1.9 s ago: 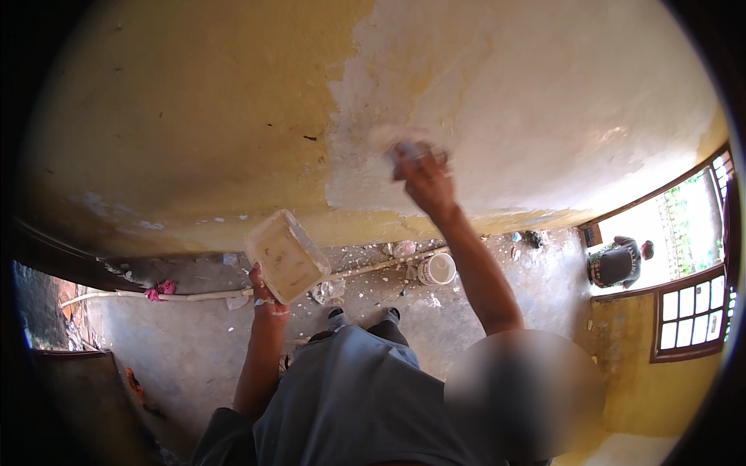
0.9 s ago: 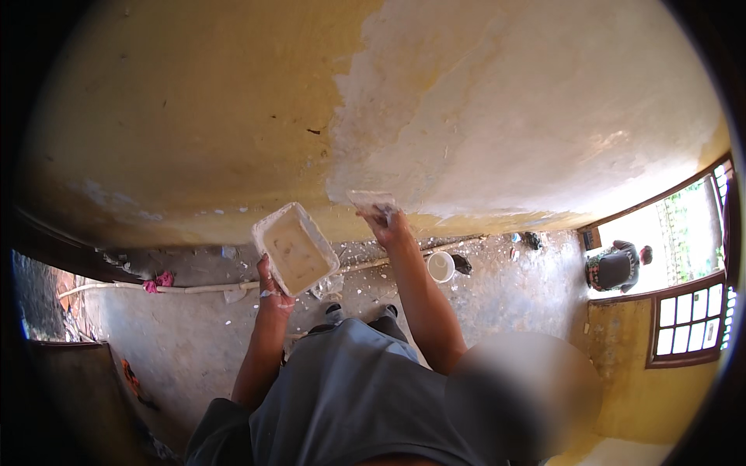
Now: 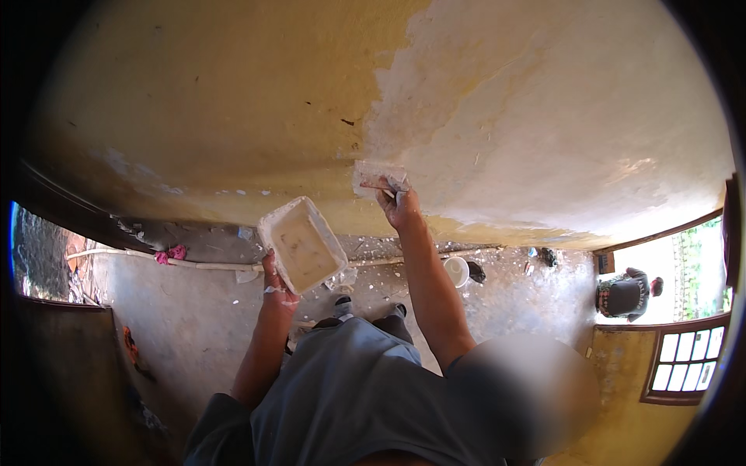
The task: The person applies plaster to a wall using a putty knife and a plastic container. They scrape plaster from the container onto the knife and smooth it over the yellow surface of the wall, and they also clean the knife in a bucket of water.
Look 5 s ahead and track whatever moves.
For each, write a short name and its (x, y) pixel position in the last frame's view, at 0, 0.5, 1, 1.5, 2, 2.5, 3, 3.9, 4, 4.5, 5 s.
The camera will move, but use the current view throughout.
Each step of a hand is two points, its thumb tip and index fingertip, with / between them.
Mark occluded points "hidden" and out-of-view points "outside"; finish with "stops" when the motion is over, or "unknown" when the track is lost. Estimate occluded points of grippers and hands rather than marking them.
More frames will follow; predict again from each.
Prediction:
wide putty knife: (379, 177) (419, 142) (454, 140) (471, 109) (415, 178) (433, 194) (469, 194) (466, 101) (616, 76) (538, 136) (482, 31)
right hand: (393, 177)/(392, 174) (424, 169)/(423, 161) (456, 156)/(453, 156) (472, 132)/(474, 126) (417, 178)/(421, 175) (438, 188)/(440, 184) (475, 194)/(476, 194) (466, 105)/(479, 91) (596, 83)/(597, 77) (526, 148)/(533, 138) (477, 60)/(469, 35)

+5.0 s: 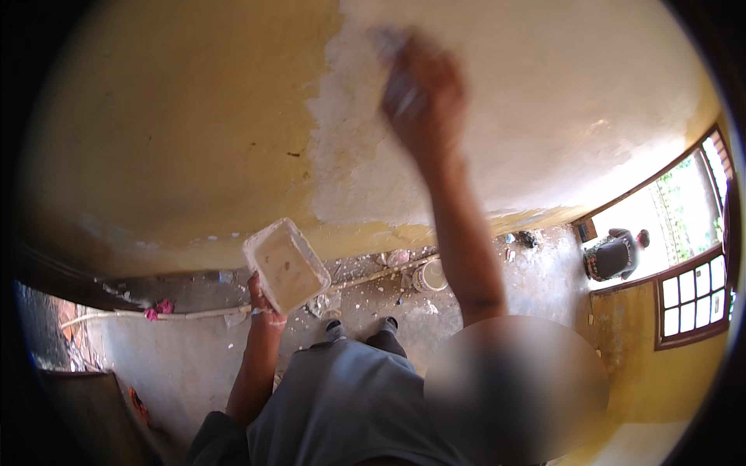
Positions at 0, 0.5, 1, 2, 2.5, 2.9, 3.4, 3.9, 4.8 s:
rectangular plastic plaster container: (286, 266) (291, 265) (289, 268) (279, 270) (270, 274) (270, 275) (273, 278) stops
wide putty knife: (390, 47) (365, 194) (441, 98) (419, 202) (361, 215) (380, 196) (421, 205) (394, 217) (363, 219)
left hand: (254, 273)/(271, 256) (259, 271)/(278, 256) (256, 274)/(273, 258) (247, 280)/(262, 264) (239, 284)/(254, 267) (240, 284)/(254, 268) (242, 285)/(257, 270) (236, 293)/(248, 276) (241, 290)/(254, 274)
right hand: (391, 72)/(380, 53) (362, 210)/(355, 193) (421, 126)/(439, 111) (421, 208)/(424, 200) (358, 224)/(361, 216) (382, 200)/(385, 196) (425, 210)/(427, 207) (394, 226)/(392, 227) (367, 223)/(372, 215)

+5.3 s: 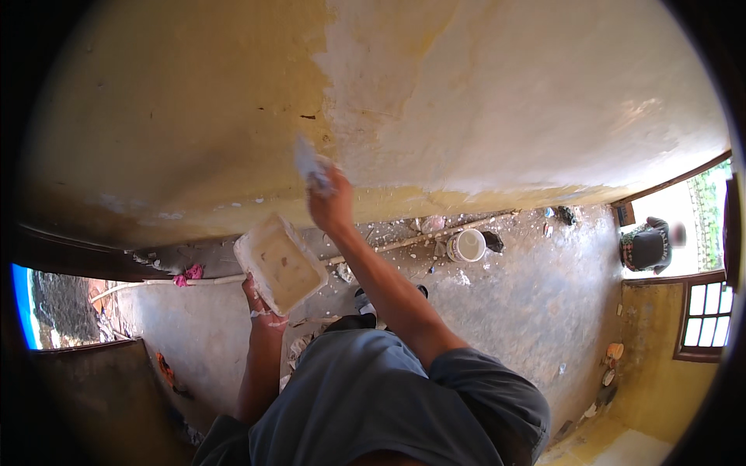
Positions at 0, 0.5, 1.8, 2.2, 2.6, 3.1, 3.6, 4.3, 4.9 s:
rectangular plastic plaster container: (281, 264) (280, 265) (289, 262) (287, 264) (281, 265) (279, 270) (278, 274) (281, 271) (314, 256)
wide putty knife: (310, 163) (408, 123) (417, 110) (500, 147) (305, 169) (448, 140) (472, 175) (467, 177) (390, 209)
left hand: (248, 275)/(264, 252) (247, 275)/(265, 254) (255, 271)/(273, 252) (252, 274)/(270, 254) (247, 276)/(265, 255) (247, 279)/(264, 259) (245, 283)/(262, 267) (247, 282)/(265, 264) (282, 263)/(301, 248)
right hand: (324, 184)/(328, 168) (393, 141)/(411, 129) (405, 140)/(415, 128) (484, 159)/(489, 152) (318, 190)/(327, 172) (432, 156)/(442, 151) (455, 186)/(462, 183) (449, 184)/(456, 183) (402, 216)/(405, 215)

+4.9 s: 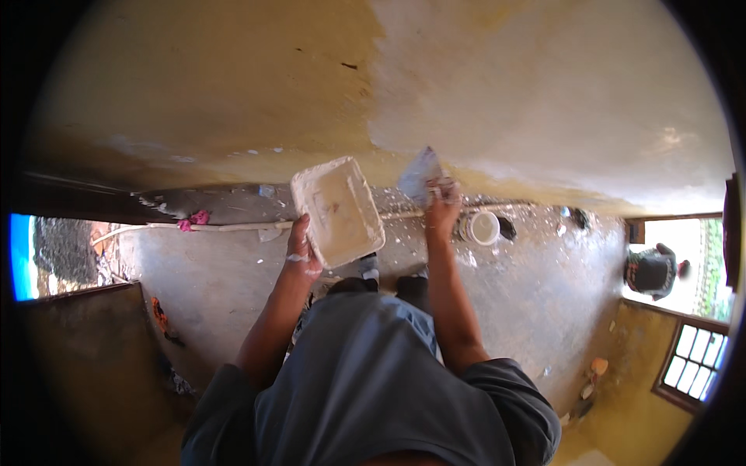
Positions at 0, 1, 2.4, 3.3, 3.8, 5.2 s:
rectangular plastic plaster container: (338, 212) (544, 230) (515, 260) (458, 258) (461, 245) (460, 252)
wide putty knife: (421, 176) (581, 250) (578, 208) (475, 185) (484, 223) (478, 226)
left hand: (305, 215)/(325, 202) (536, 230)/(530, 219) (503, 273)/(491, 257) (448, 266)/(441, 257) (453, 251)/(448, 245) (453, 257)/(446, 252)
right hand: (432, 185)/(435, 184) (581, 261)/(584, 257) (586, 212)/(582, 207) (481, 188)/(482, 184) (487, 227)/(491, 220) (476, 232)/(479, 228)

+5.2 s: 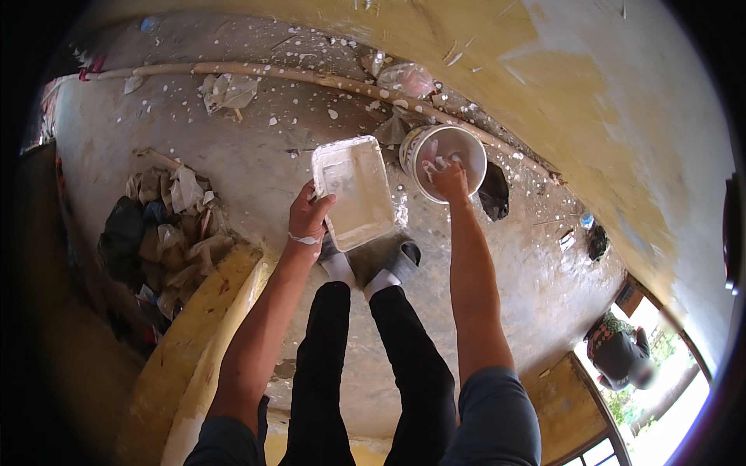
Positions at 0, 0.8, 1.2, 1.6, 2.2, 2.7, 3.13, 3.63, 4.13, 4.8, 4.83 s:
rectangular plastic plaster container: (353, 192) (453, 246) (450, 214) stops
wide putty knife: (441, 156) (424, 150) stops
black plastic bag: (493, 191) (493, 191) (493, 191) (505, 189) (515, 265) (477, 274) (488, 271) (478, 244) (470, 241) stops
left hand: (332, 197)/(328, 177) (448, 251)/(439, 225) (415, 233)/(411, 215) (438, 239)/(435, 221) (529, 288)/(524, 284) (518, 321)/(517, 312) (520, 323)/(519, 317) (498, 280)/(493, 278) (485, 277)/(485, 266) (480, 272)/(479, 257) (480, 272)/(479, 257)
right hand: (431, 165)/(441, 160) (459, 257)/(468, 244) (464, 223)/(476, 220) (514, 211)/(516, 206) (532, 287)/(529, 277) (476, 288)/(469, 284) (482, 288)/(477, 283) (477, 285)/(473, 281) (468, 272)/(464, 276) (477, 271)/(472, 267) (478, 271)/(474, 267)

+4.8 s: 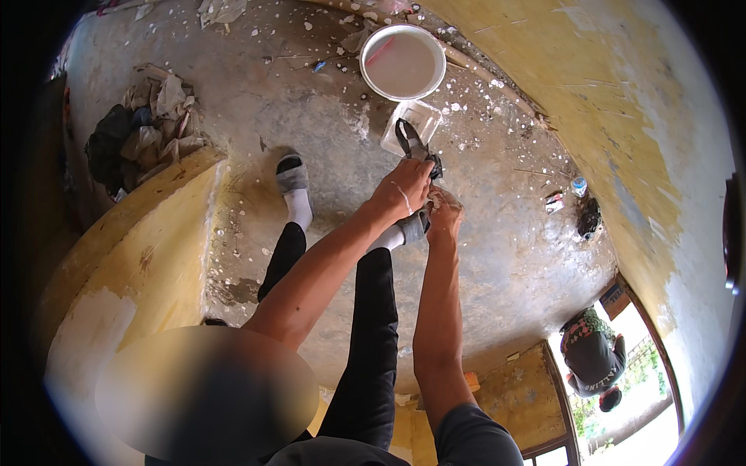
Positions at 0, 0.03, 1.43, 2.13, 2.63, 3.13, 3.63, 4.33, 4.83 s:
black plastic bag: (415, 146) (415, 146) (418, 138) (419, 138) (429, 150) (426, 183) (457, 204) (491, 169) (500, 145)
left hand: (428, 181)/(430, 165) (427, 181)/(430, 165) (431, 178)/(437, 157) (433, 176)/(440, 154) (440, 203)/(450, 184) (423, 205)/(419, 188) (444, 172)/(437, 168) (481, 145)/(469, 130) (481, 165)/(473, 145)
right hand: (433, 191)/(429, 186) (434, 191)/(430, 187) (441, 197)/(439, 193) (446, 195)/(444, 190) (460, 185)/(433, 185) (440, 212)/(431, 213) (469, 223)/(466, 217) (515, 191)/(513, 183) (520, 167)/(534, 160)

